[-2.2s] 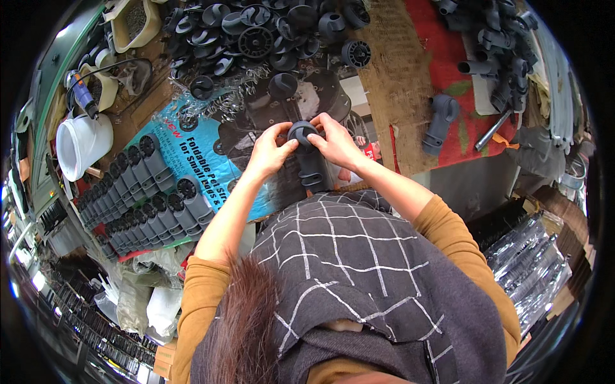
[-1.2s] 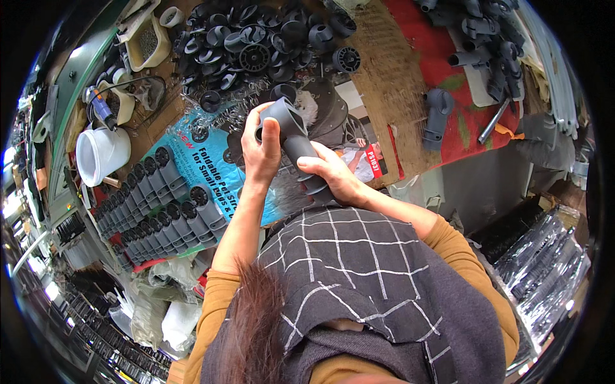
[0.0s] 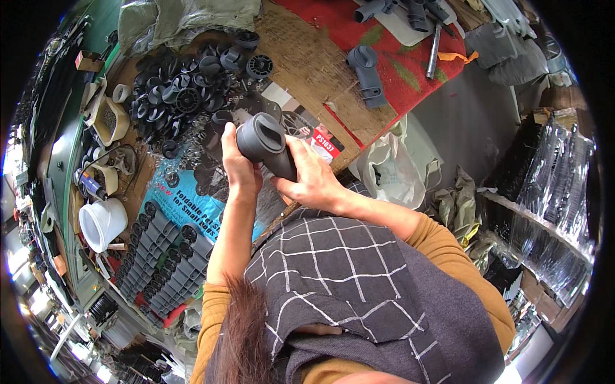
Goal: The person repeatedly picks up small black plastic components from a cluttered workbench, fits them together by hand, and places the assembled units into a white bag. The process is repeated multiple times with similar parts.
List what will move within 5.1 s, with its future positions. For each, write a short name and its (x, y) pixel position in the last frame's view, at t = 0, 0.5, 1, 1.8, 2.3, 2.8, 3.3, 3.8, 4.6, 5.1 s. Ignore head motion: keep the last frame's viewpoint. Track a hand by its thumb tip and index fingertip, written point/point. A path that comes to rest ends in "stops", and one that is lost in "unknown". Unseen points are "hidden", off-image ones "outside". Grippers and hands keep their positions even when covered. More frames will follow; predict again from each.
grey plastic joint housing: (269, 149) (282, 145) (319, 130) (383, 173) hidden hidden hidden hidden hidden hidden
grey plastic joint housing: (366, 75) (364, 66) (350, 146) (390, 167) hidden hidden hidden hidden hidden hidden
grey plastic joint housing: (373, 10) hidden hidden hidden (372, 12) (278, 151) (275, 158) (282, 163) (284, 164) (281, 154)
round ridged plastic cap: hidden hidden hidden hidden hidden hidden (232, 111) (266, 144) (271, 149) (262, 142)
left hand: (223, 125)/(249, 123) (294, 138)/(258, 110) (330, 136)/(307, 108) (293, 144)/(288, 134) (276, 139)/(271, 133) (256, 137)/(254, 137) (240, 138)/(238, 134) (266, 152)/(265, 160) (271, 157)/(262, 148) (269, 147)/(252, 147)
right hand: (274, 180)/(281, 135) (351, 85)/(374, 69) (353, 158)/(333, 149) (391, 158)/(392, 158) (358, 7)/(372, 15) (271, 117)/(269, 110) (242, 106)/(240, 106) (278, 144)/(288, 140) (276, 147)/(275, 136) (268, 149)/(274, 129)

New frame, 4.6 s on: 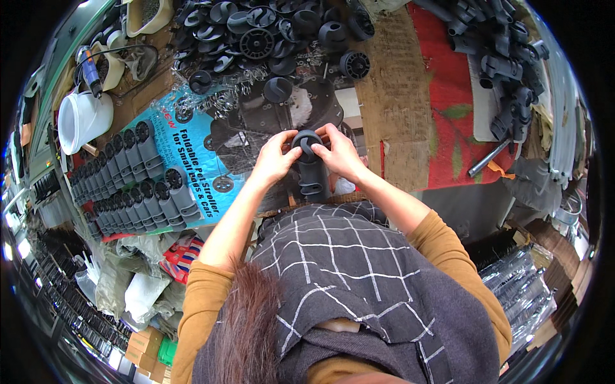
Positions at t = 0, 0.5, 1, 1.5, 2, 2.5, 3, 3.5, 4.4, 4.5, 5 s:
grey plastic joint housing: (309, 166) (315, 159) (318, 147) (338, 163) (370, 139) (407, 150) stops
grey plastic joint housing: (501, 68) (501, 68) (501, 68) (501, 68) (501, 68) (500, 67) (428, 87) (300, 165) stops
round ridged plastic cap: (307, 145) (306, 137) (317, 118) (341, 133) (374, 120) (412, 134) stops
round ridged plastic cap: (278, 90) (278, 90) (278, 90) (278, 90) (278, 90) (278, 90) (278, 90) (275, 91) (297, 141) stops
left hand: (301, 151)/(296, 133) (307, 144)/(288, 129) (259, 100)/(301, 101) (298, 107)/(323, 108) (340, 88)/(357, 101) (312, 122)/(308, 117) (372, 150)/(351, 87) (306, 151)/(284, 133) (291, 146)/(283, 139) (290, 144)/(282, 134) (291, 150)/(287, 131)
right hand: (313, 146)/(316, 133) (306, 147)/(321, 128) (311, 176)/(314, 147) (339, 130)/(347, 131) (357, 158)/(389, 125) (474, 71)/(491, 63) (443, 110)/(438, 83) (278, 92)/(284, 75) (308, 141)/(319, 137) (306, 141)/(316, 133) (302, 143)/(306, 130)

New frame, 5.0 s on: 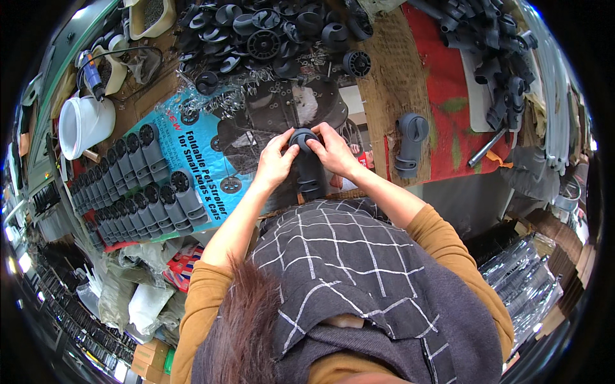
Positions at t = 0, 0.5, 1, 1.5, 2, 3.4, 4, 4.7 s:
grey plastic joint housing: (410, 143) (410, 143) (410, 143) (410, 143) (410, 143) (409, 195) (376, 213) hidden
grey plastic joint housing: (307, 163) (310, 163) (311, 143) (318, 153) (356, 186) (388, 186) (381, 209) hidden
round ridged plastic cap: (304, 141) (303, 147) (303, 115) (309, 129) (341, 148) hidden hidden hidden
left hand: (297, 148)/(293, 130) (305, 158)/(291, 136) (267, 113)/(286, 103) (258, 116)/(291, 111) (295, 126)/(321, 124) (379, 174)/(368, 131) (435, 267)/(447, 271) (507, 357)/outside
right hand: (308, 141)/(311, 129) (304, 143)/(310, 133) (300, 160)/(299, 144) (300, 175)/(301, 153) (344, 140)/(346, 149) (408, 204)/(393, 177) (365, 220)/(376, 220) (481, 109)/(494, 116)

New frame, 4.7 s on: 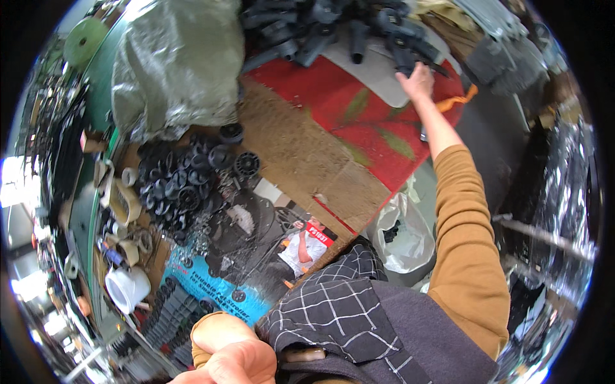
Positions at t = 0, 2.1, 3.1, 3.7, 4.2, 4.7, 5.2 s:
grey plastic joint housing: (404, 58) (284, 245) (287, 242) (251, 247) (260, 252) (266, 225) (314, 191)
left hand: outside (270, 238)/(259, 227) (283, 239)/(269, 226) (219, 238)/(239, 225) (228, 234)/(246, 223) (233, 205)/(254, 198) (249, 223)/(256, 217)
right hand: (399, 74)/(415, 66) (278, 227)/(280, 215) (272, 229)/(277, 215) (258, 264)/(261, 243) (250, 235)/(261, 224) (269, 239)/(272, 201) (321, 136)/(343, 111)

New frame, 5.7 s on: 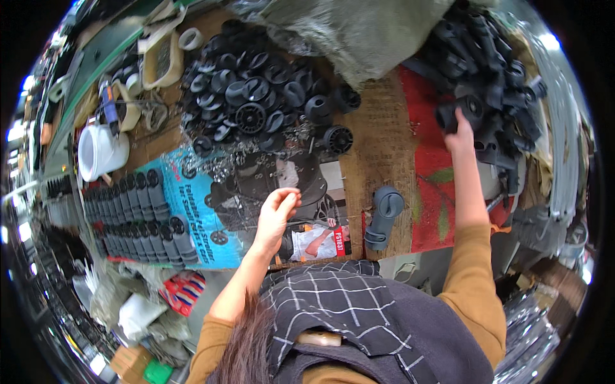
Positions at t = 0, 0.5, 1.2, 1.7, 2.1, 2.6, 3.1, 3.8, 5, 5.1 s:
grey plastic joint housing: (457, 112) (302, 218) (303, 222) (303, 222) (306, 227) (309, 221) (309, 221) (311, 233) (284, 241) (286, 251)
round ridged plastic cap: hidden (237, 93) (241, 93) (278, 145) (286, 215) (293, 205) (295, 203) (302, 218) (285, 249) (289, 260)
black spoked plastic disc: (250, 117) (250, 117) (370, 126) stops
left hand: (294, 195)/(298, 191) (302, 205)/(291, 185) (248, 89)/(254, 95) (283, 155)/(271, 129) (290, 197)/(290, 192) (292, 214)/(283, 212) (293, 211)/(289, 193) (300, 228)/(300, 206) (243, 208)/(278, 205) (250, 213)/(283, 212)
right hand: (453, 108)/(450, 107) (257, 134)/(262, 104) (365, 129)/(388, 107) (306, 147)/(308, 141) (300, 207)/(304, 200) (304, 205)/(314, 199) (302, 204)/(307, 190) (308, 218)/(314, 206) (280, 269)/(297, 243) (287, 261)/(310, 241)

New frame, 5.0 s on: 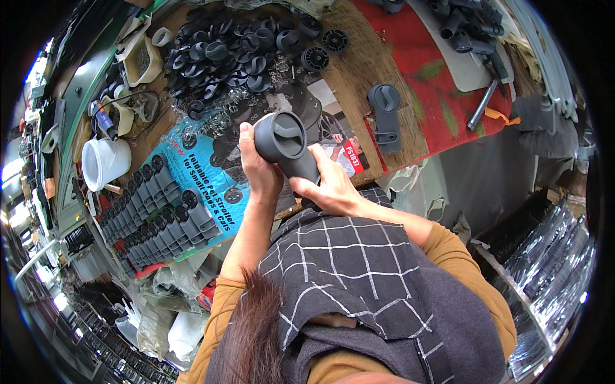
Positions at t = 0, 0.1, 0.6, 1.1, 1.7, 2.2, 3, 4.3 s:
grey plastic joint housing: (385, 116) (385, 116) (385, 116) (385, 116) (385, 167) (408, 215) hidden hidden
grey plastic joint housing: (291, 156) (296, 164) (299, 153) (310, 148) (344, 150) (389, 191) hidden hidden
left hand: (239, 125)/(273, 115) (247, 129)/(280, 121) (253, 123)/(287, 119) (323, 141)/(290, 107) (364, 148)/(337, 109) (389, 180)/(386, 152) (335, 137)/(337, 131) (299, 130)/(292, 123)
right hand: (292, 175)/(305, 151) (295, 158)/(314, 136) (296, 175)/(319, 134) (347, 136)/(347, 132) (392, 175)/(370, 153) (411, 220)/(403, 204) (436, 157)/(438, 157) (251, 49)/(252, 40)

